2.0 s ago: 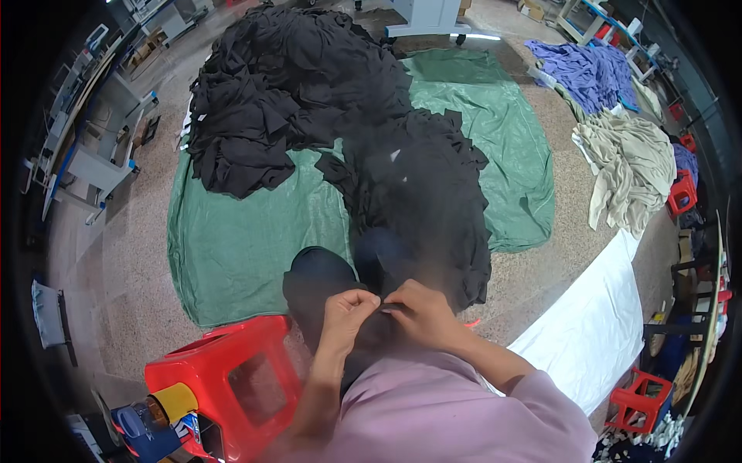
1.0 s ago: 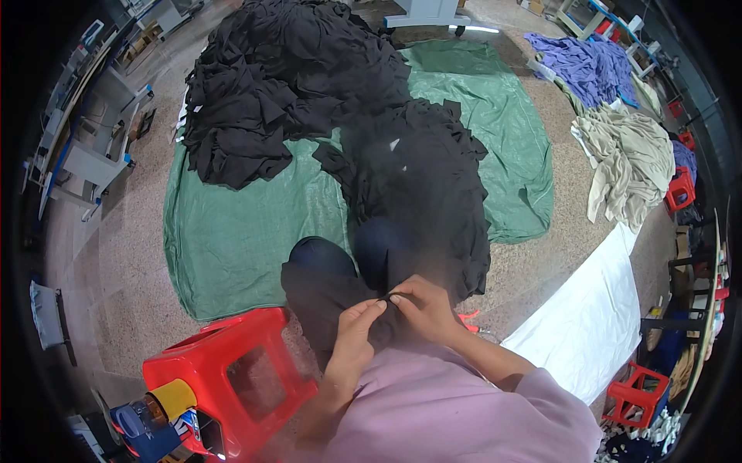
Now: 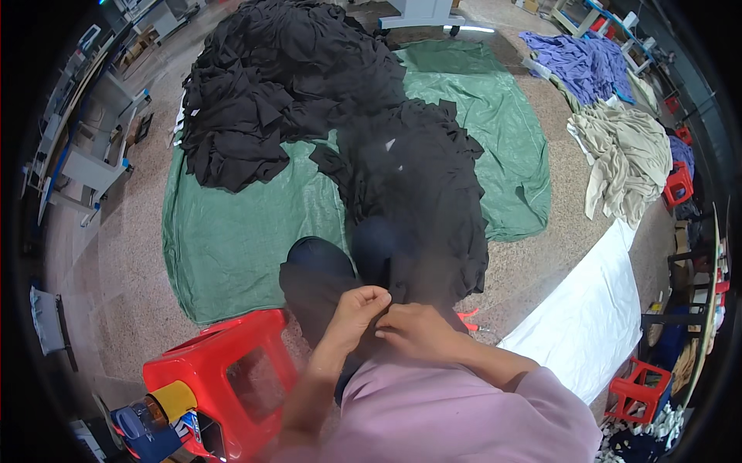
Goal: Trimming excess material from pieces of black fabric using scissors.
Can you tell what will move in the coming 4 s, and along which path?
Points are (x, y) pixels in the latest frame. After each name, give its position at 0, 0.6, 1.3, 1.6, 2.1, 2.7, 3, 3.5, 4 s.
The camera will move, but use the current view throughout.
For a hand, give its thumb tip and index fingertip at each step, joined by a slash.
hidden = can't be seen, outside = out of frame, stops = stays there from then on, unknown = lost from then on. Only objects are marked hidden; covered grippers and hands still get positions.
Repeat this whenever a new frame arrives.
black buttoned shirt: (325, 295) (321, 296) (322, 295) (322, 295) (323, 294) (324, 297) (326, 297) (328, 295) (554, 345)
left hand: (388, 294)/(391, 300) (373, 287)/(377, 290) (381, 301)/(382, 302) (384, 300)/(385, 299) (383, 307)/(386, 309) (387, 314)/(389, 311) (388, 317)/(389, 314) (382, 306)/(385, 304) (388, 397)/(396, 352)
right hand: (382, 336)/(379, 326) (389, 334)/(377, 325) (400, 314)/(400, 309) (398, 309)/(397, 305) (396, 316)/(394, 307) (401, 312)/(399, 305) (395, 304)/(391, 306) (385, 328)/(384, 281) (678, 313)/(681, 303)

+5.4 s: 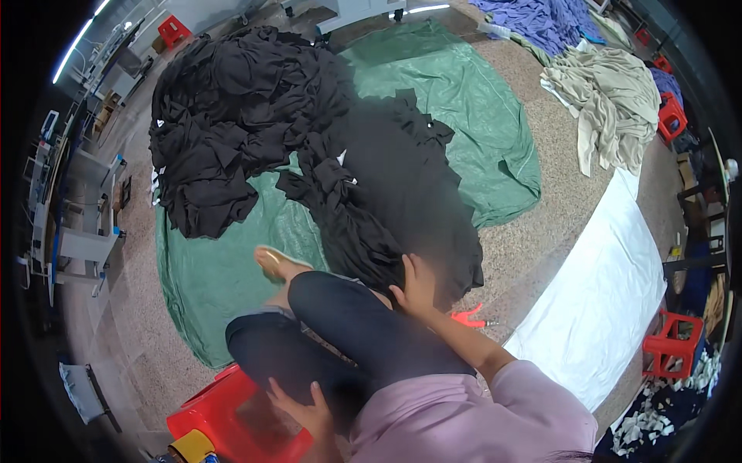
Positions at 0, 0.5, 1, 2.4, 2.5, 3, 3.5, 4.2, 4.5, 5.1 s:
red air blow gun with metal nozzle: (468, 319) (468, 319) (468, 319) (468, 319) (468, 319) (468, 319) (468, 319) (532, 298) (470, 307) (656, 376)
bundle of black shirts: (400, 220) (400, 220) (390, 213) (343, 358) (339, 358) (363, 353) stops
black buttoned shirt: hidden hidden hidden hidden hidden hidden hidden (362, 313) (362, 313) (453, 297)
left hand: (309, 388)/(269, 381) (323, 281)/(322, 278) (311, 238)/(317, 240) (410, 418)/(416, 387) (378, 399)/(416, 400) (291, 425)/(295, 418) (310, 433)/(312, 426) (373, 365)/(361, 362) (349, 374)/(337, 372) (344, 376)/(336, 362)
right hand: (394, 286)/(406, 256) (386, 290)/(413, 260) (392, 286)/(417, 253) (427, 329)/(386, 291) (438, 324)/(403, 286) (507, 265)/(521, 241) (462, 327)/(462, 317) (511, 295)/(516, 284) (445, 313)/(466, 275) (634, 216)/(670, 205)

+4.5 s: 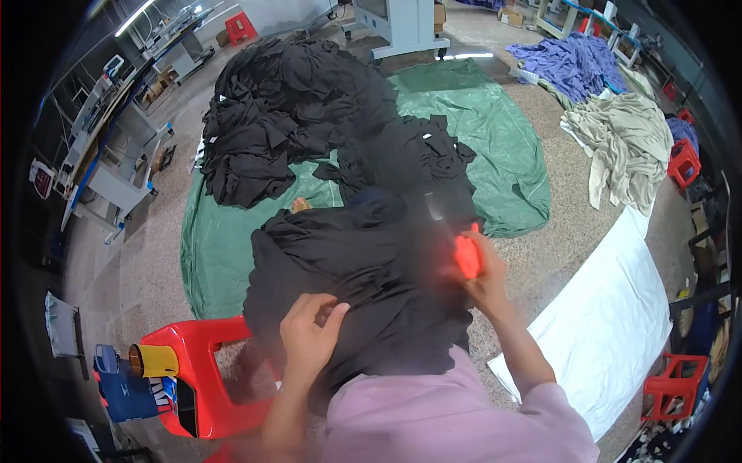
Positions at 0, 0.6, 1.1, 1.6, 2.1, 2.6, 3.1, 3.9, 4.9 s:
red air blow gun with metal nozzle: (466, 252) (592, 140) (618, 83) (441, 192) (466, 271) (460, 266) (466, 253) (465, 243) (449, 293)
black buttoned shirt: (365, 278) (452, 244) (307, 217) (353, 289) (360, 299) (358, 301) (356, 304) (359, 305) (348, 298)
left hand: (343, 306)/(333, 302) (338, 305)/(335, 284) (113, 216)/(79, 151) (324, 239)/(322, 235) (365, 249)/(364, 239) (366, 257)/(366, 248) (372, 251)/(364, 250) (382, 244)/(381, 240) (374, 310)/(365, 284)
right hand: (444, 268)/(465, 234) (575, 123)/(585, 93) (579, 84)/(578, 56) (431, 202)/(438, 170) (462, 288)/(476, 275) (459, 286)/(485, 272) (466, 273)/(485, 256) (465, 260)/(494, 248) (449, 310)/(475, 293)

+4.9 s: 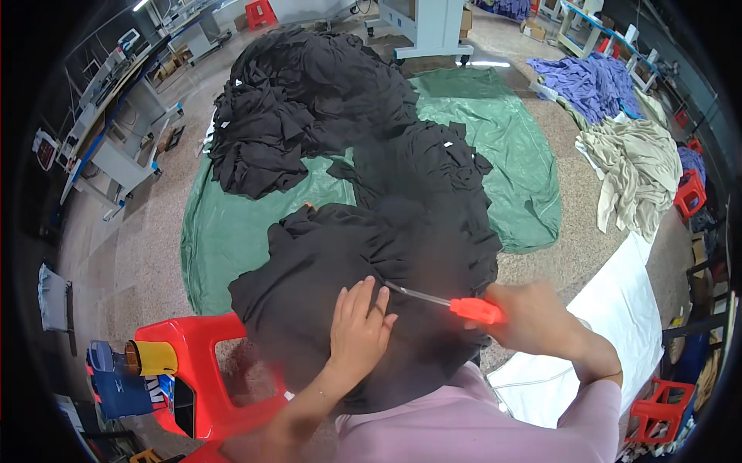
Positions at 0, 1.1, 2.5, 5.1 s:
red air blow gun with metal nozzle: (474, 310) (486, 329) (542, 251) (195, 119)
black buttoned shirt: (359, 301) (356, 307) (374, 296) (151, 112)
left hand: (392, 319)/(386, 293) (341, 316)/(334, 304) (425, 291)/(423, 290) unknown
right hand: (472, 326)/(498, 311) (480, 349)/(504, 330) (523, 258)/(534, 256) (203, 129)/(213, 114)

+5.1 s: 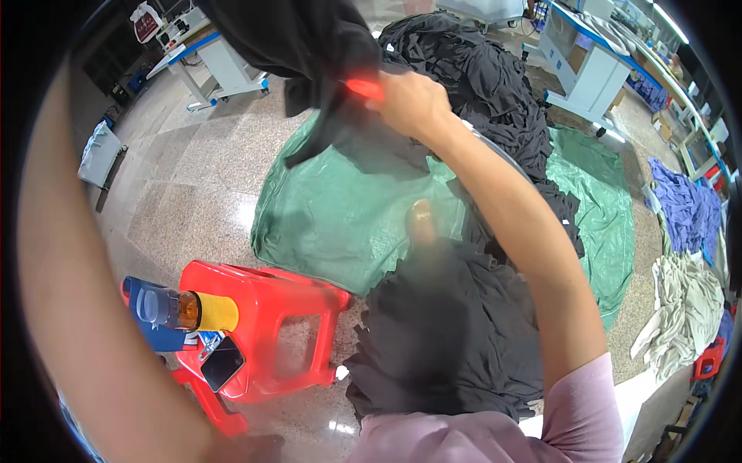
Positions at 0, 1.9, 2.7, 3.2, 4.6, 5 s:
red air blow gun with metal nozzle: (365, 89) (520, 419) (677, 319) (701, 350) (536, 332) (570, 327)
black buttoned shirt: hidden (464, 342) (542, 342) (559, 383) (459, 313) (467, 324)
right hand: (372, 107)/(388, 94) (497, 423)/(529, 393) (657, 328)/(681, 291) (672, 348)/(705, 316) (541, 344)/(559, 336) (564, 343)/(584, 334)

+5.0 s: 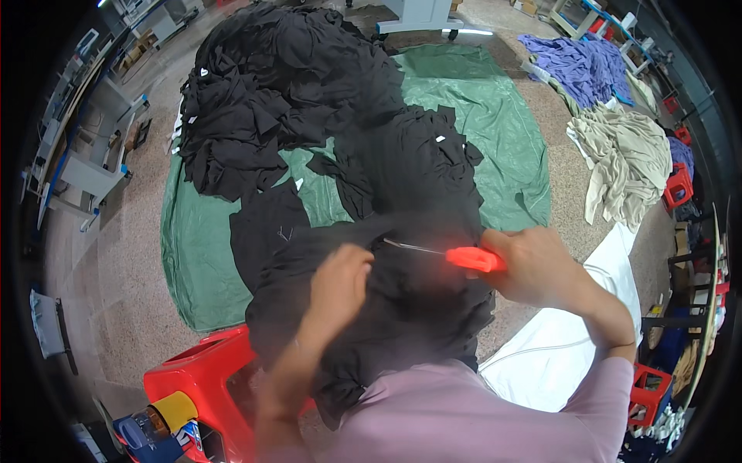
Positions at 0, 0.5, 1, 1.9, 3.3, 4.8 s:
red air blow gun with metal nozzle: (473, 259) (485, 316) (475, 318) (461, 313) (450, 300) (432, 317)
left hand: (374, 272)/(375, 263) (392, 273)/(388, 273) (385, 273)/(384, 276) (379, 231)/(377, 236) (359, 241)/(363, 252) (349, 269)/(348, 257)
right hand: (475, 281)/(497, 259) (484, 329)/(504, 314) (479, 332)/(499, 319) (451, 324)/(467, 317) (440, 309)/(455, 304) (426, 327)/(445, 321)

